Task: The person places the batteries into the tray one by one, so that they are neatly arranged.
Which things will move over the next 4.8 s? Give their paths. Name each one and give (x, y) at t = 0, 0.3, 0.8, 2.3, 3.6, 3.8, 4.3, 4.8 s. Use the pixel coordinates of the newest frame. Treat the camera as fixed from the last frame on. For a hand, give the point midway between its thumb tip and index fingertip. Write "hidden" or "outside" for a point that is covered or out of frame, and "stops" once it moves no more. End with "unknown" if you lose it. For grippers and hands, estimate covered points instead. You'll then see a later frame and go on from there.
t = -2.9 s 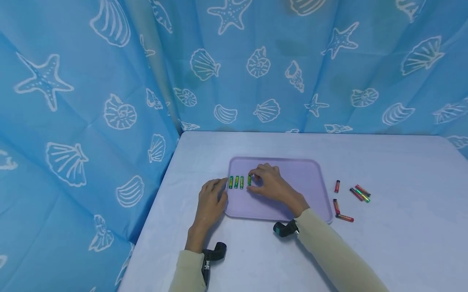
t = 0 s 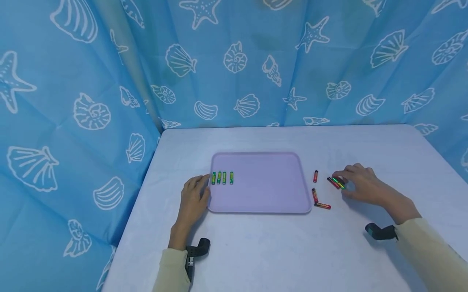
green battery: (339, 182) (340, 182) (340, 182) (329, 179) (282, 181) (278, 181) (264, 177) (252, 177)
right hand: (336, 183) (335, 183) (339, 184) (329, 180) (284, 181) (279, 181) (265, 178) (254, 178)

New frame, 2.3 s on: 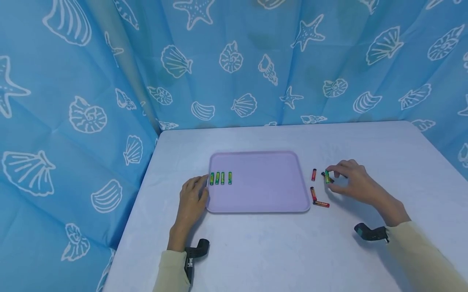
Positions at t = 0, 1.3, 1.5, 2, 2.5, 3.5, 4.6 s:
green battery: (327, 178) (280, 180) (276, 180) (261, 176) (250, 176) (237, 178) (237, 180)
right hand: (326, 178) (282, 180) (277, 180) (263, 177) (252, 177) (240, 177) (266, 179)

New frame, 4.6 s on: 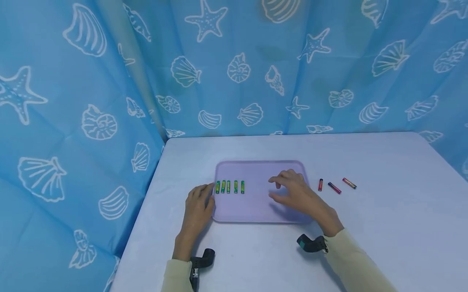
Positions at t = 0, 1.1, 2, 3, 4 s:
red battery: (321, 205) (321, 205) (321, 205) (306, 194) (289, 195)
right hand: (272, 188) (323, 203) (322, 204) (307, 194) (291, 196)

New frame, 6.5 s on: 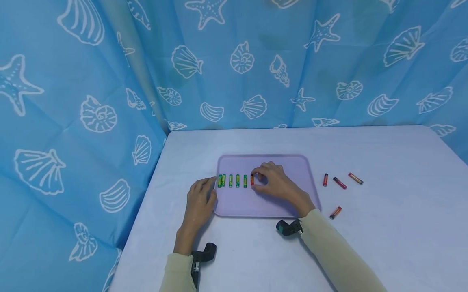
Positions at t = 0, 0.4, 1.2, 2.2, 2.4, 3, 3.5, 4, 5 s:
red battery: (336, 213) (336, 213) (336, 213) (336, 213) (338, 213) (334, 208) (319, 195) (298, 186) (265, 178)
right hand: (255, 180) (256, 180) (308, 191) (339, 210) (338, 212) (335, 208) (320, 196) (299, 187) (267, 180)

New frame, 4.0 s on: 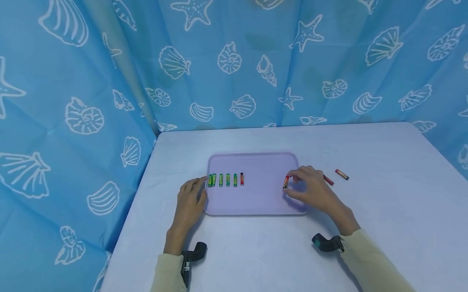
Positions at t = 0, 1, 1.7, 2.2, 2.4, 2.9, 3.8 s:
red battery: (286, 182) (254, 176) (249, 176) stops
right hand: (288, 184) (257, 178) (252, 178) (253, 177) (258, 177) (284, 175) (315, 174)

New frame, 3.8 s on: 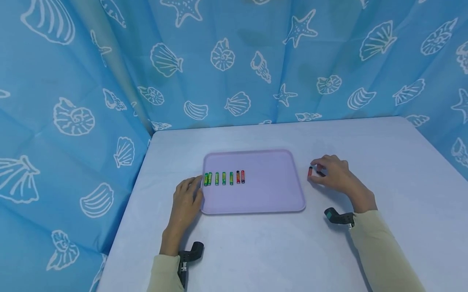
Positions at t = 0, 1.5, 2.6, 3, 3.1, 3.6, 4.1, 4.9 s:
red battery: (310, 172) (284, 168) (252, 173) (250, 174) stops
right hand: (310, 171) (286, 169) (254, 175) (253, 175) (253, 175) (251, 176) (252, 176) (271, 171)

